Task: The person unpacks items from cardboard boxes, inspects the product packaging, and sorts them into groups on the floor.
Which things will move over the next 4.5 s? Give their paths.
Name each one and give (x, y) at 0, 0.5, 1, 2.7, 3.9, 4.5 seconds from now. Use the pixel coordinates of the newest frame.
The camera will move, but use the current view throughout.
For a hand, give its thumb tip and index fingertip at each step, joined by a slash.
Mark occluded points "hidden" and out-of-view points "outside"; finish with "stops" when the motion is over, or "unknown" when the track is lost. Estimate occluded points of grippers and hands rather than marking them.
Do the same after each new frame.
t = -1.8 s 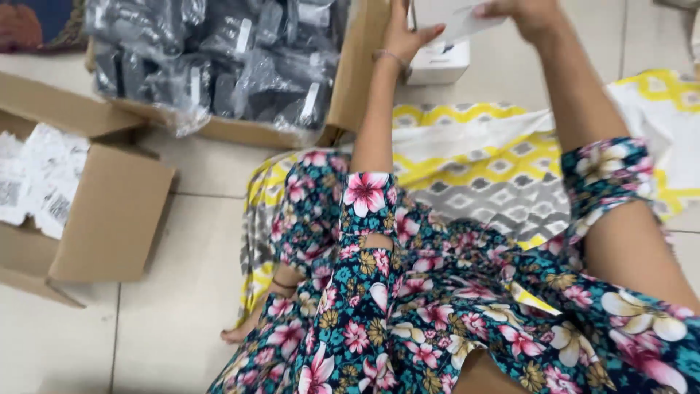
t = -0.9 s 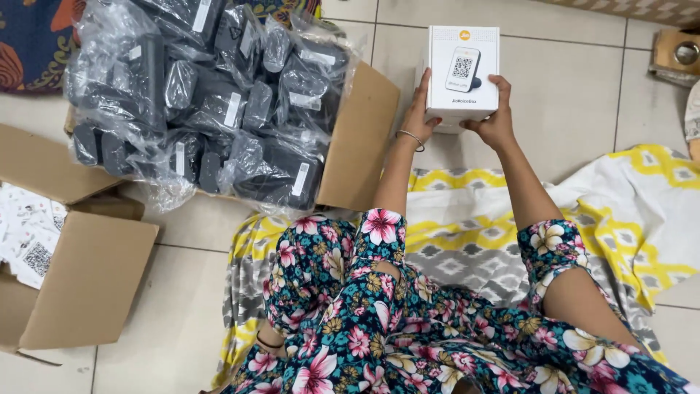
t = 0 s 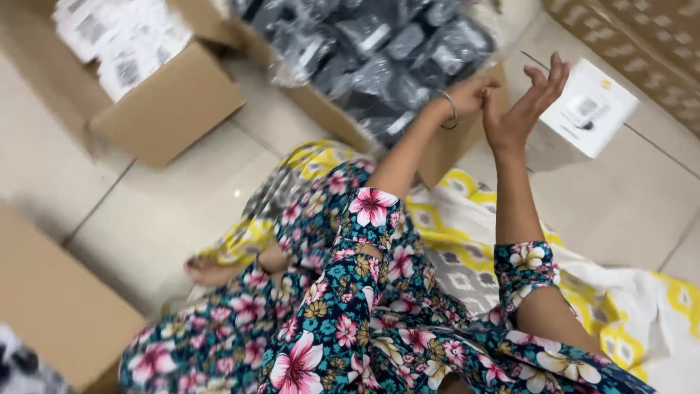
white product box with QR device picture: hidden outside outside (232, 219) (266, 183) (271, 201)
left hand: (486, 95)/(497, 83) (275, 178)/(269, 170) (241, 228)/(239, 216) (238, 218)/(202, 206) (274, 212)/(229, 185) (287, 218)/(251, 184)
right hand: (488, 91)/(532, 65) (270, 180)/(265, 165) (239, 227)/(229, 216) (274, 183)/(267, 163) (317, 198)/(310, 183) (309, 215)/(277, 176)

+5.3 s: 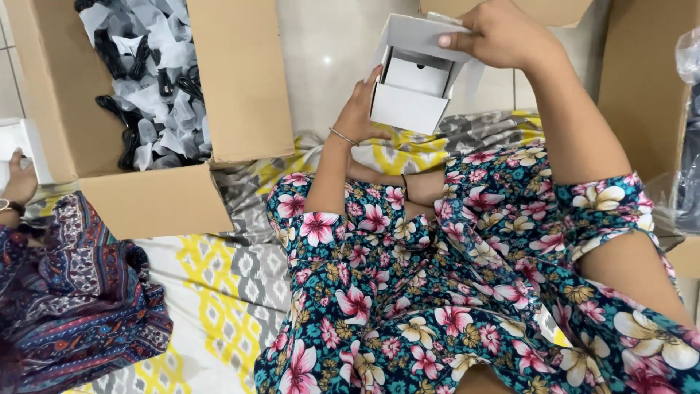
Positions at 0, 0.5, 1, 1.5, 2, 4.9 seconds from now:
white product box with QR device picture: (416, 79) (403, 87) (403, 74) (375, 72) (375, 68) (378, 98)
left hand: (393, 129)/(380, 65) (381, 123)/(366, 98) (366, 110)/(367, 84) (377, 105)/(362, 46) (376, 92)/(341, 46) outside

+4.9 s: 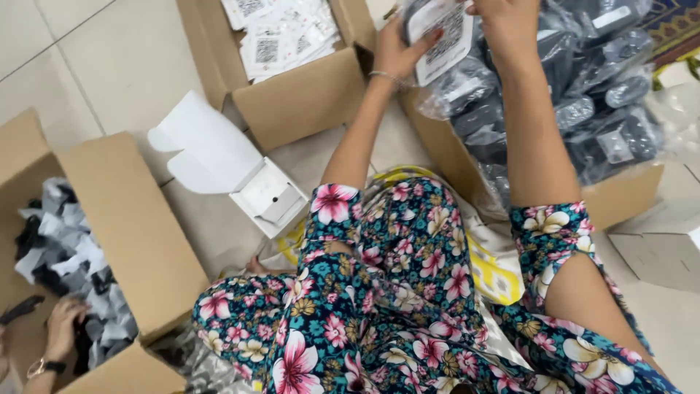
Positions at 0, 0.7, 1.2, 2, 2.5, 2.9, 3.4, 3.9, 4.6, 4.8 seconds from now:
plastic-wrapped QR payment speaker: (437, 38) (361, 164) (346, 172) (348, 184) (352, 191) (360, 189) (350, 181) (289, 196) (294, 209) (294, 206)
left hand: (438, 33)/(426, 14) (355, 148)/(351, 142) (335, 161)/(333, 155) (320, 167)/(322, 170) (317, 177)/(315, 156) (339, 191)/(332, 186) (334, 173)/(325, 181) (262, 190)/(265, 207) (286, 220)/(268, 213) (288, 215)/(267, 208)
right hand: outside (371, 123)/(367, 133) (359, 169)/(356, 140) (353, 158)/(356, 158) (367, 154)/(364, 133) (386, 153)/(377, 152) (358, 176)/(358, 166) (293, 180)/(291, 176) (300, 188)/(303, 185) (298, 187)/(300, 184)

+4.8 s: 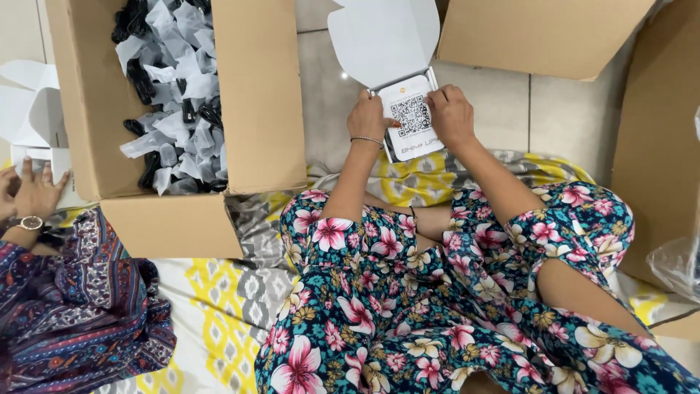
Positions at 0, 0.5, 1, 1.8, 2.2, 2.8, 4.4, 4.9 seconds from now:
white product box with QR device picture: (406, 107) (398, 104) (408, 103) (408, 108) (410, 108) (409, 109) (366, 160) (366, 160)
left hand: (397, 126)/(378, 109) (399, 150)/(373, 107) (380, 144)/(379, 102) (377, 118)/(379, 104) (374, 108)/(374, 107) (380, 115)/(378, 112) unknown
right hand: (426, 99)/(430, 96) (437, 139)/(423, 102) (446, 136)/(428, 102) (440, 105)/(430, 88) stops

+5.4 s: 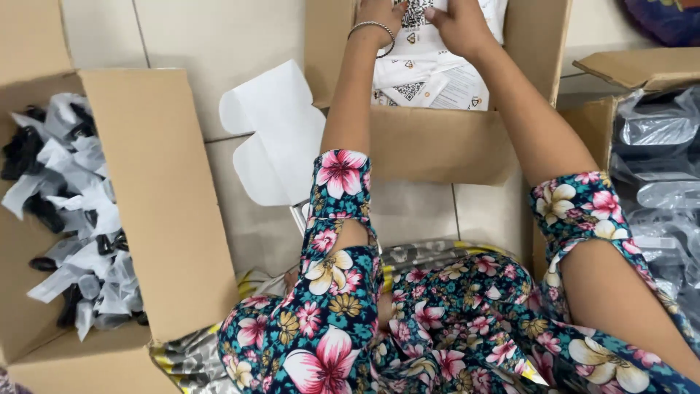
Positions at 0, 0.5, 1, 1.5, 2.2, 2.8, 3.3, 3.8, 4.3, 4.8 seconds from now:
white product box with QR device picture: (303, 208) (303, 208) (303, 208) (334, 227) (326, 234) (331, 241) (335, 238) (335, 230) (347, 223) (340, 247)
plastic-wrapped QR payment speaker: (344, 182) (344, 182) hidden hidden hidden hidden hidden hidden (340, 219) (328, 242)
white QR code leaflet: (418, 20) (333, 166) (342, 207) (348, 219) (343, 216) (345, 222) hidden hidden hidden hidden
left hand: (400, 10)/(390, 8) (320, 173)/(319, 181) (332, 209)/(321, 217) (264, 173)/(281, 167) (312, 232)/(288, 180) (320, 243)/(303, 192) (309, 244)/(312, 196) (313, 234)/(310, 189) (324, 216)/(319, 193) (332, 242)/(320, 196)
right hand: (427, 14)/(437, 3) (358, 176)/(368, 145) (355, 215)/(357, 203) (360, 166)/(357, 166) (364, 175)/(352, 167) (363, 212)/(347, 182) (373, 232)/(351, 193) (380, 235)/(351, 191) (385, 183)/(378, 191) (380, 219)/(369, 188)

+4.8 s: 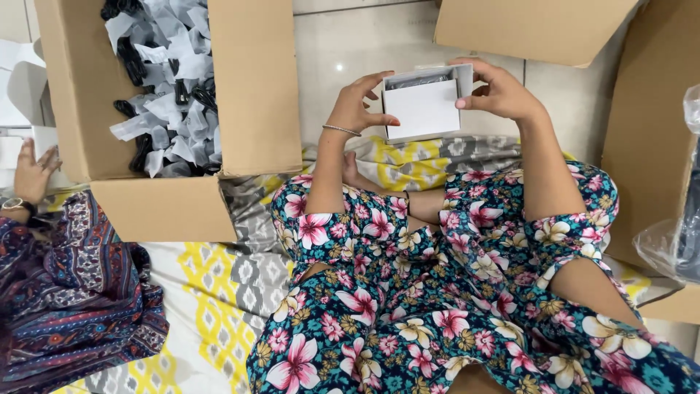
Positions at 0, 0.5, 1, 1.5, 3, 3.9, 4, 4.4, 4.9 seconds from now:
white product box with QR device picture: (423, 104) (422, 102) (422, 99) (422, 103) (423, 106) (426, 118) stops
left hand: (396, 126)/(392, 71) (394, 131)/(393, 72) (392, 123)/(383, 67) (395, 128)/(384, 73) (392, 133)/(383, 75) (402, 153)/(398, 93) (402, 152)/(398, 92) (399, 150)/(401, 91) (410, 132)/(422, 109)
right hand: (457, 104)/(450, 66) (456, 111)/(452, 64) (461, 76)/(457, 52) (457, 86)/(461, 60) (454, 120)/(462, 61) (458, 137)/(457, 88) (456, 139)/(458, 92) (452, 136)/(454, 97) (441, 146)/(429, 122)

